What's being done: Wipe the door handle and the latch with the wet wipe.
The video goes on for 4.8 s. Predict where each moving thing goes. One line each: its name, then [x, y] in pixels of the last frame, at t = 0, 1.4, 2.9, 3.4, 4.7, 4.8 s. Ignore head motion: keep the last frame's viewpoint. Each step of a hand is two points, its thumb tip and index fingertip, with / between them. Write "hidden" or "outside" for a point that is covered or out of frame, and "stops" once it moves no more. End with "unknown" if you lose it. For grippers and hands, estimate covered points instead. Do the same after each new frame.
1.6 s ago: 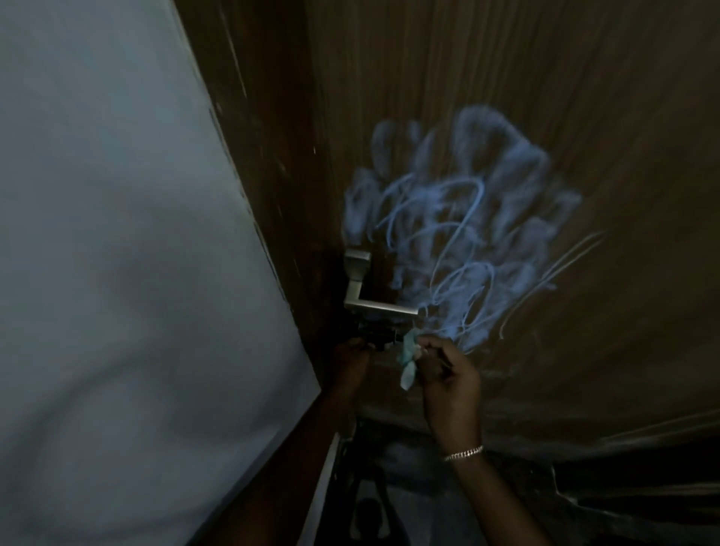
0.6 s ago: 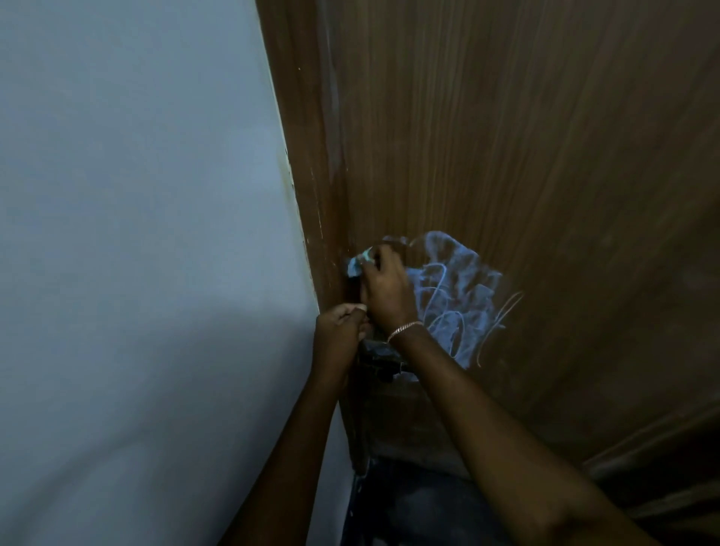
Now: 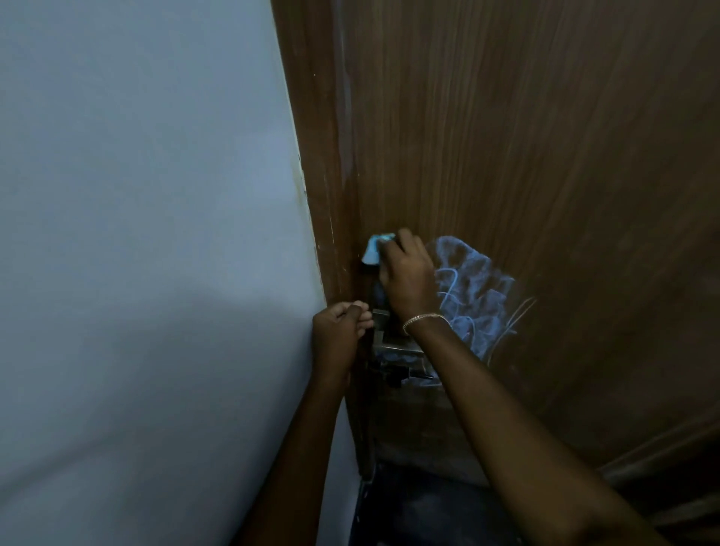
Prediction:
light blue wet wipe: [376, 248] [445, 254] [503, 271] [481, 281] [469, 302] [498, 304]
left hand: [356, 304]/[368, 306] [375, 304]/[382, 305] [409, 332]/[413, 339] [416, 327]/[418, 334] [414, 322]/[417, 331] [407, 324]/[410, 328]
right hand: [383, 262]/[382, 250] [453, 265]/[452, 253] [515, 276]/[511, 267] [492, 289]/[488, 280] [479, 309]/[479, 301] [512, 305]/[510, 300]

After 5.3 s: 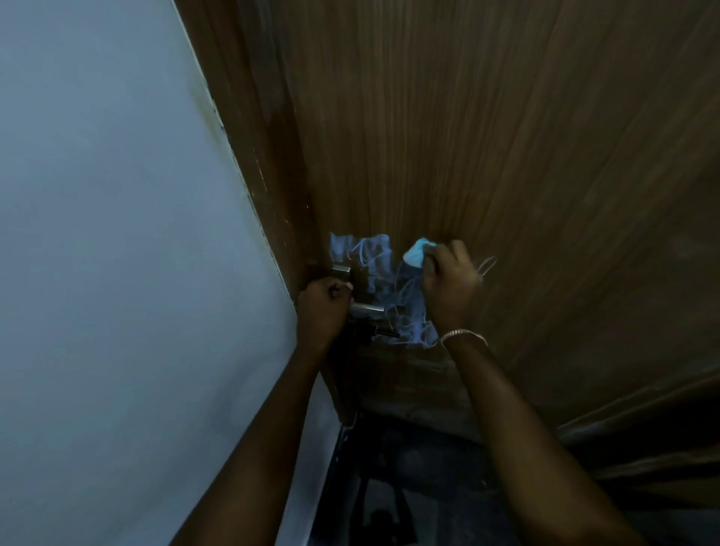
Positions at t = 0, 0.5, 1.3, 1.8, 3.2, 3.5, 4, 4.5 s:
light blue wet wipe: [419, 252] [371, 239] [353, 243] [337, 237] [362, 271] [401, 251] [402, 273] [466, 284]
left hand: [347, 285]/[353, 294] [327, 287]/[334, 293] [317, 282]/[324, 288] [314, 278]/[323, 281] [330, 273]/[338, 280] [329, 274]/[336, 282] [346, 270]/[351, 279] [357, 272]/[363, 279]
right hand: [430, 255]/[428, 251] [380, 246]/[383, 239] [355, 259]/[355, 243] [340, 256]/[338, 240] [373, 284]/[368, 270] [409, 256]/[408, 251] [414, 285]/[410, 276] [477, 294]/[474, 288]

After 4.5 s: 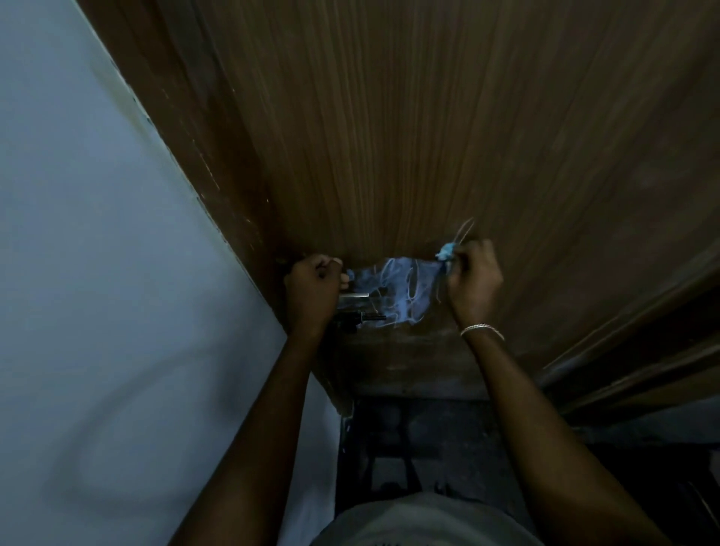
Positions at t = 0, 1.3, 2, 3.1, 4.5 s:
light blue wet wipe: [447, 252] [435, 253] [417, 273] [358, 280] [354, 279]
left hand: [334, 262]/[342, 267] [331, 257]/[342, 260] [324, 268]/[331, 271] [312, 265]/[320, 270] [330, 292]/[334, 293]
right hand: [459, 260]/[455, 254] [445, 264]/[444, 256] [428, 281]/[424, 275] [374, 282]/[366, 277] [374, 278]/[363, 270]

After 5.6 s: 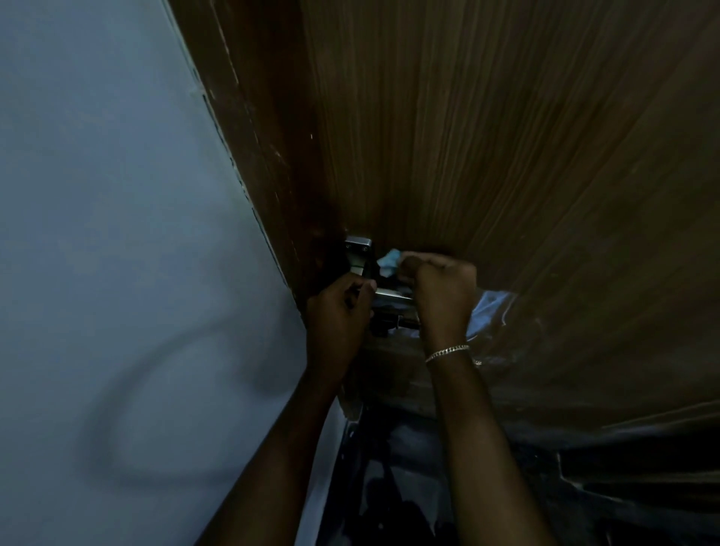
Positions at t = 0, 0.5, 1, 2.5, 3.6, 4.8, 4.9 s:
light blue wet wipe: [389, 262] [423, 289] [394, 307] [482, 305] [491, 328] [473, 333] [471, 308]
right hand: [407, 261]/[402, 258] [433, 294]/[431, 291] [410, 308]/[409, 304] [482, 312]/[481, 307] [494, 333]/[493, 328] [478, 341]/[474, 332] [467, 321]/[463, 311]

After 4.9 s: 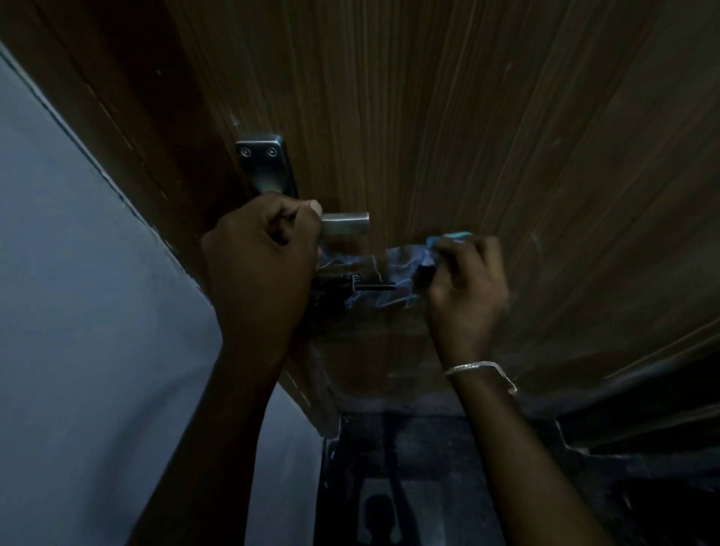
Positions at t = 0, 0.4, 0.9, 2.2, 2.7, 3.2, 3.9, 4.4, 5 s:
light blue wet wipe: [447, 240] [415, 236] [417, 268] [327, 246] [313, 271] [288, 257] [357, 272] [388, 291] [381, 286]
left hand: [308, 194]/[312, 207] [305, 195]/[313, 208] [303, 197]/[314, 209] [316, 336]/[320, 322] [316, 332]/[322, 325] [292, 348]/[305, 341] [296, 350]/[306, 342] [301, 344]/[310, 337] [305, 336]/[315, 328]
right hand: [444, 260]/[437, 245] [418, 254]/[410, 241] [425, 282]/[416, 270] [336, 262]/[332, 254] [321, 280]/[320, 278] [302, 270]/[302, 258] [369, 281]/[359, 266] [403, 295]/[403, 285] [393, 289]/[404, 285]

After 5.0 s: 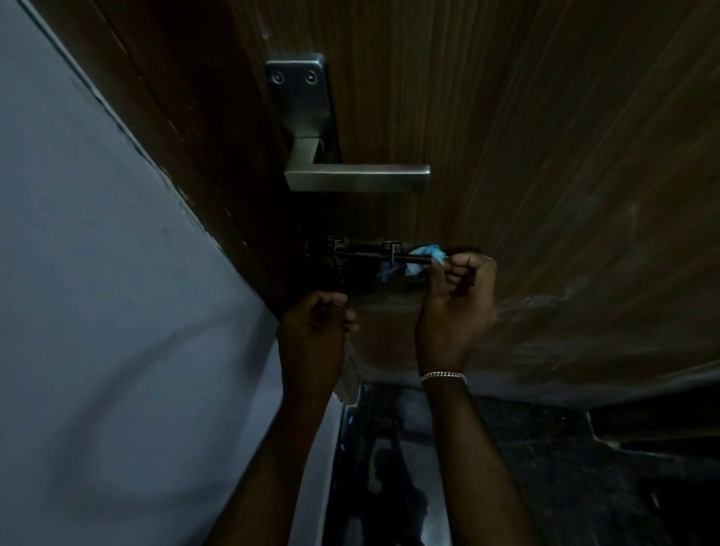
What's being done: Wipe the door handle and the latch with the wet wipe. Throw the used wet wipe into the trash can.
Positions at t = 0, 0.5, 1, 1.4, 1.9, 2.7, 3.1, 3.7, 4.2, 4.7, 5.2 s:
light blue wet wipe: [424, 258] [409, 270] [382, 284] [425, 286] [488, 268] hidden hidden [382, 276] [447, 277] [427, 335] outside
left hand: [335, 307]/[346, 300] [334, 304]/[345, 298] [338, 304]/[347, 295] [340, 299]/[350, 291] [348, 296]/[360, 290] [329, 310]/[345, 302] [329, 312]/[344, 300] [324, 310]/[340, 301] [346, 301]/[356, 293] [414, 338]/[418, 319] outside
right hand: [437, 263]/[452, 259] [423, 271]/[424, 277] [386, 282]/[393, 292] [438, 288]/[439, 294] [497, 271]/[504, 273] [373, 285]/[370, 279] [369, 286]/[363, 288] [389, 280]/[391, 286] [454, 278]/[460, 285] [442, 347]/[449, 337] outside

